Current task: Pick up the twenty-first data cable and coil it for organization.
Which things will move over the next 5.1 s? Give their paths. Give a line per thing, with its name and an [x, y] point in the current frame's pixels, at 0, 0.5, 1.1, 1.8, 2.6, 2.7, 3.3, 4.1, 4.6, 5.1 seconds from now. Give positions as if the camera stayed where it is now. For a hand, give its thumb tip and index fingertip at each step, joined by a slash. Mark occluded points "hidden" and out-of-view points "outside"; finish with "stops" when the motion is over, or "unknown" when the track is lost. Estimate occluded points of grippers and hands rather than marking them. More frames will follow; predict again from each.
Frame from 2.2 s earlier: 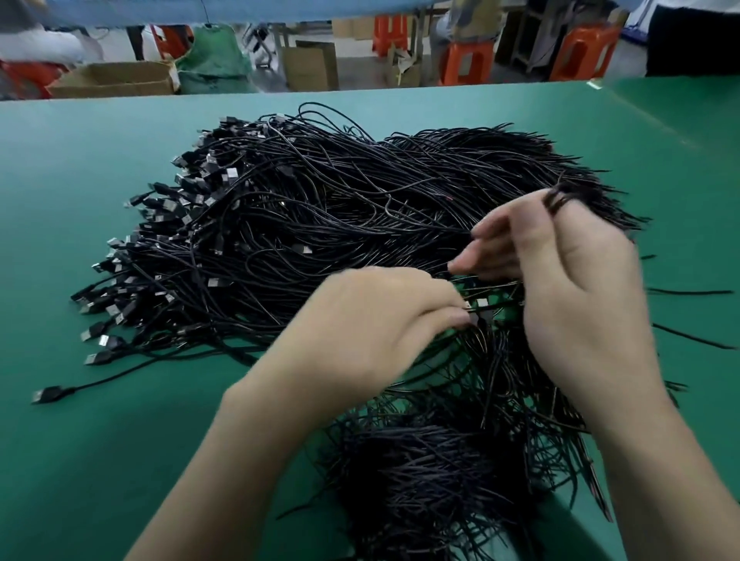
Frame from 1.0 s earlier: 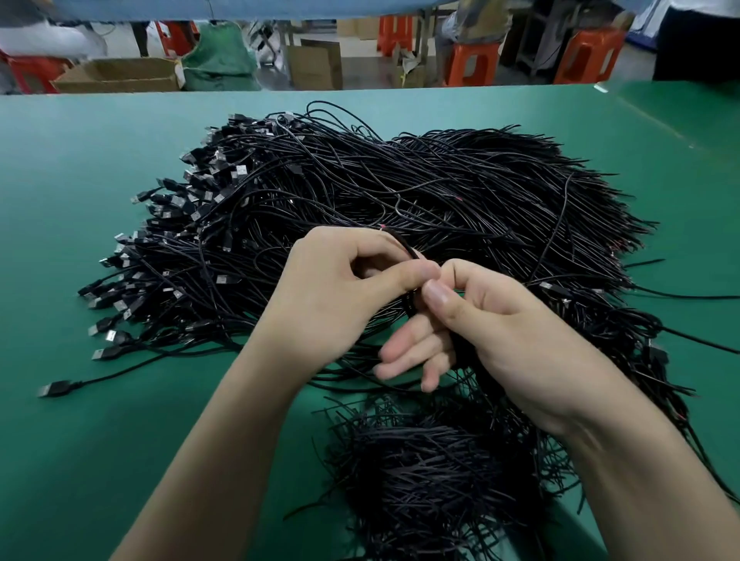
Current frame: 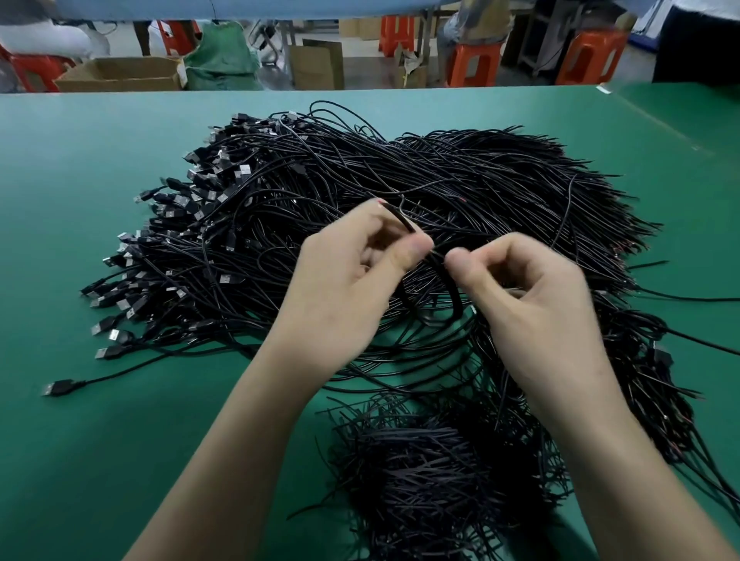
black USB data cable: [437, 278] [493, 246] [536, 221] [435, 236] [463, 237] [465, 236] [469, 236] [441, 260] [458, 235] [452, 237]
black twist tie: hidden hidden hidden hidden hidden hidden hidden [399, 277] [432, 260] [416, 231]
left hand: [421, 240]/[422, 251] [466, 252]/[468, 254] [454, 263]/[471, 240] [455, 237]/[447, 274] [433, 414]/[428, 408] [433, 429]/[423, 418] [420, 408]/[423, 413] [394, 264]/[392, 271] [431, 258]/[432, 247] [427, 244]/[435, 232]
right hand: [451, 250]/[461, 282] [538, 205]/[423, 226] [514, 224]/[497, 266] [436, 270]/[404, 281] [467, 257]/[467, 303] [468, 257]/[468, 302] [474, 257]/[469, 301] [447, 276]/[444, 318] [462, 249]/[445, 293] [452, 255]/[439, 297]

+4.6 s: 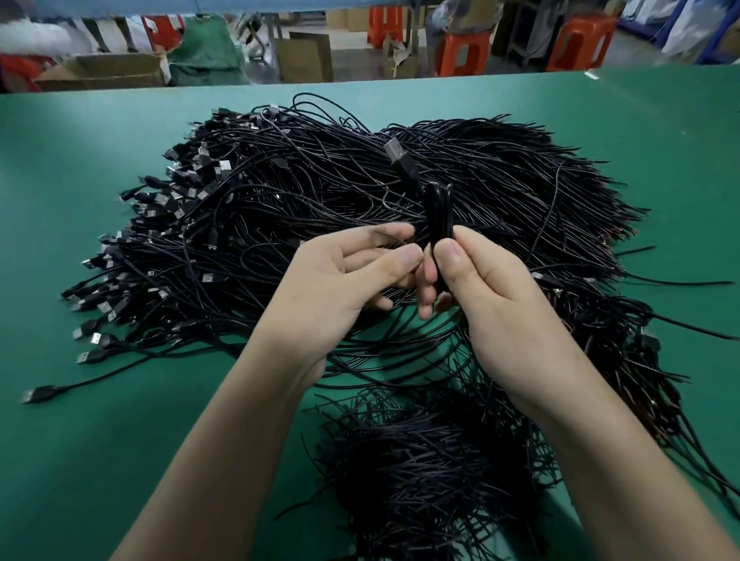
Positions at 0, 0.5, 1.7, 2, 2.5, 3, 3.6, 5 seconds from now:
black USB data cable: [438, 226] [432, 228] [423, 247] [424, 253] [406, 248] [423, 279] [462, 266] [458, 268]
black twist tie: [414, 252] [394, 222] [446, 259] [441, 252] [433, 248] [425, 262] [469, 257] [471, 268]
left hand: [412, 250]/[414, 238] [407, 236]/[414, 223] [422, 246]/[417, 216] [424, 239]/[437, 206] [412, 238]/[423, 210] [430, 264]/[446, 262] [439, 254]/[461, 260] [442, 284]/[464, 249]
right hand: [442, 239]/[426, 285] [433, 247]/[421, 290] [422, 264]/[414, 317] [431, 273]/[406, 305] [412, 261]/[399, 288] [430, 260]/[434, 264] [470, 236]/[474, 245] [460, 251]/[467, 256]

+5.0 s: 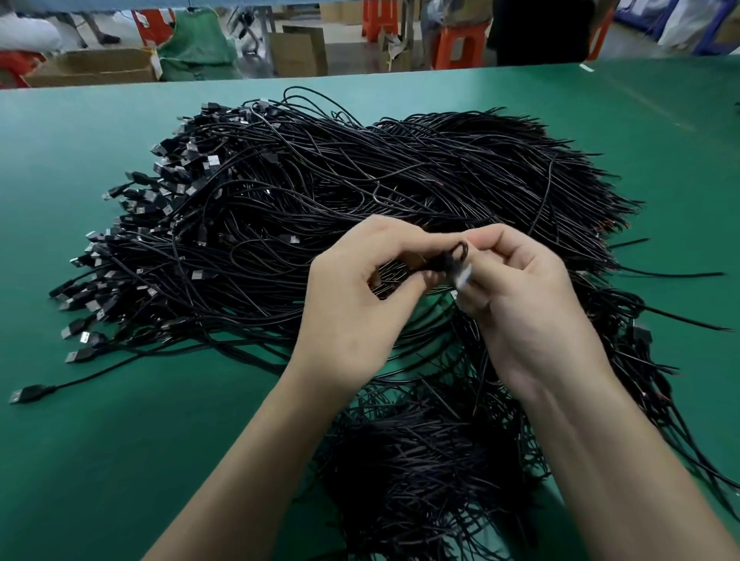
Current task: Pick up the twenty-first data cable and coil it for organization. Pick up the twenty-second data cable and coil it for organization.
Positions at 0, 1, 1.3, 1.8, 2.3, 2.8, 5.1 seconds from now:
black USB data cable: [447, 261] [455, 290] [456, 276] [521, 254] [536, 278] hidden hidden
black twist tie: [460, 261] [438, 270] [426, 268] hidden hidden hidden hidden
left hand: [432, 277]/[453, 242] [406, 261]/[430, 256] [409, 267]/[428, 250] [382, 266]/[400, 252] [305, 248]/[293, 215] [232, 172]/[227, 161] [442, 293]/[456, 309]
right hand: [449, 244]/[456, 249] [437, 271]/[428, 264] [443, 237]/[412, 264] [512, 262]/[523, 237] [504, 284]/[529, 255] [416, 298]/[424, 263] [562, 141]/[520, 179]

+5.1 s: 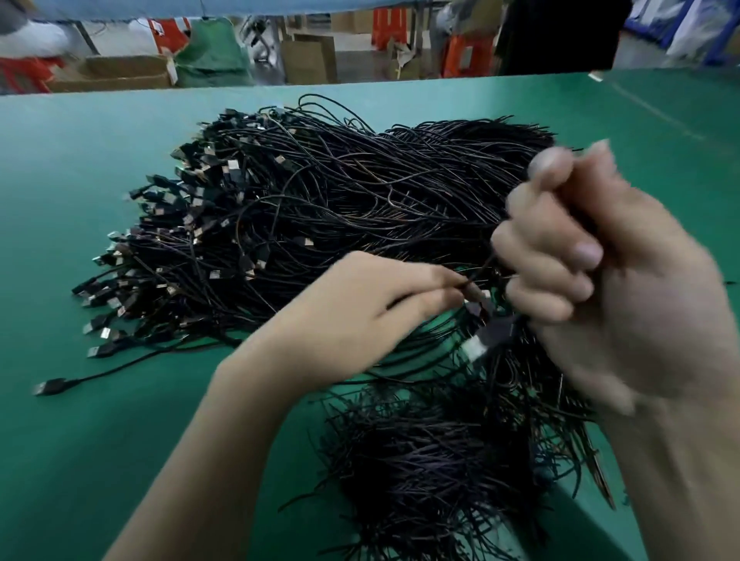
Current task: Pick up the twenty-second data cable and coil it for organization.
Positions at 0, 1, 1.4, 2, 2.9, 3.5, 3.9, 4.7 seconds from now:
black USB data cable: [509, 318] [525, 243] [572, 196] [450, 293] [447, 302] [521, 206] [451, 293] [448, 316]
left hand: [457, 295]/[470, 311] [414, 272]/[409, 301] unknown
right hand: [577, 150]/[538, 186] [661, 170]/[610, 143] [547, 188]/[497, 176] [454, 225]/[420, 347] [443, 242]/[420, 350] [489, 214]/[460, 232] [441, 247]/[419, 330] [420, 279]/[390, 324]

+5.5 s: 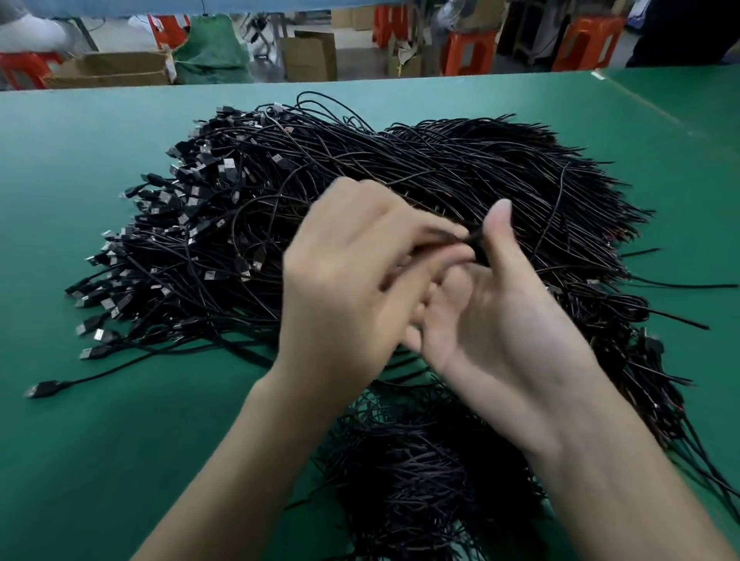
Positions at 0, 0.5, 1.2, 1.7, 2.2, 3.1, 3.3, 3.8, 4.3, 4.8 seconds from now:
black USB data cable: [472, 243] [556, 217] [416, 244] [419, 249] [426, 271] [450, 238] [446, 248] [451, 244] [473, 226] [446, 228]
black twist tie: hidden hidden hidden hidden hidden hidden hidden [446, 413] [416, 329] [432, 248]
left hand: [452, 229]/[441, 230] [415, 230]/[425, 221] [430, 236]/[426, 269] [441, 242]/[459, 249] [426, 235]/[453, 242] [436, 336]/[439, 335] [467, 457]/[461, 439] [451, 425]/[444, 403] [412, 330]/[413, 335] [420, 252]/[442, 254]
right hand: [495, 204]/[371, 251] [556, 189]/[519, 238] [410, 269]/[396, 274] [420, 272]/[414, 290] [426, 261]/[416, 312] [451, 252]/[467, 302] [447, 260]/[473, 310] [453, 257]/[470, 305] [472, 238]/[479, 288] [447, 237]/[455, 295]

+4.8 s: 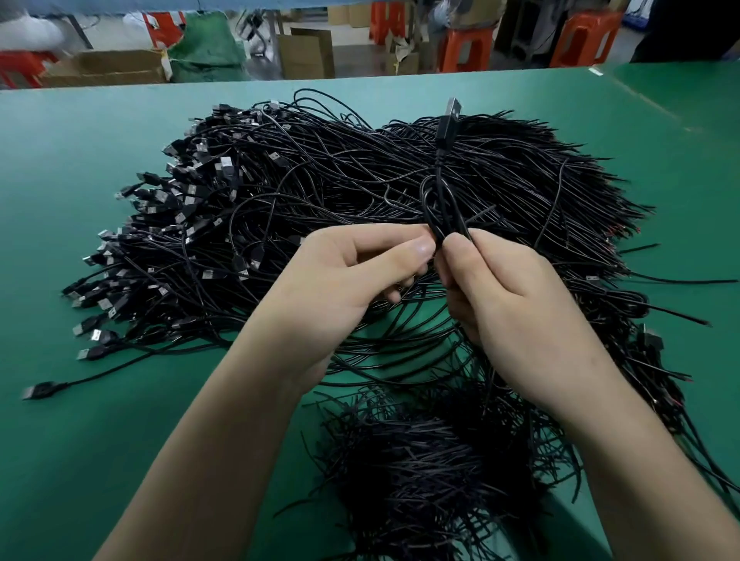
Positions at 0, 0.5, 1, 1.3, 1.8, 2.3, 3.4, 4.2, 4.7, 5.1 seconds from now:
black USB data cable: [446, 226] [440, 229] [437, 239] [431, 243] [443, 253] [468, 233] [443, 256] [454, 285] [447, 254] [469, 243]
black twist tie: [432, 245] [428, 248] [456, 245] [443, 235] [440, 252] [473, 239] [446, 261] [455, 267] [451, 260] [462, 258]
left hand: [421, 250]/[442, 251] [419, 241]/[441, 249] [439, 250]/[451, 290] [421, 240]/[445, 274] [437, 255]/[445, 290] [445, 237]/[474, 249] [449, 288]/[423, 222] [420, 282]/[463, 266] [454, 277]/[446, 239] [444, 273]/[446, 251]
right hand: [448, 234]/[456, 293] [439, 241]/[440, 299] [442, 255]/[441, 313] [438, 257]/[414, 295] [439, 250]/[449, 255] [476, 226]/[495, 236] [456, 228]/[474, 249] [455, 241]/[469, 260] [460, 228]/[472, 249] [466, 239]/[483, 249]

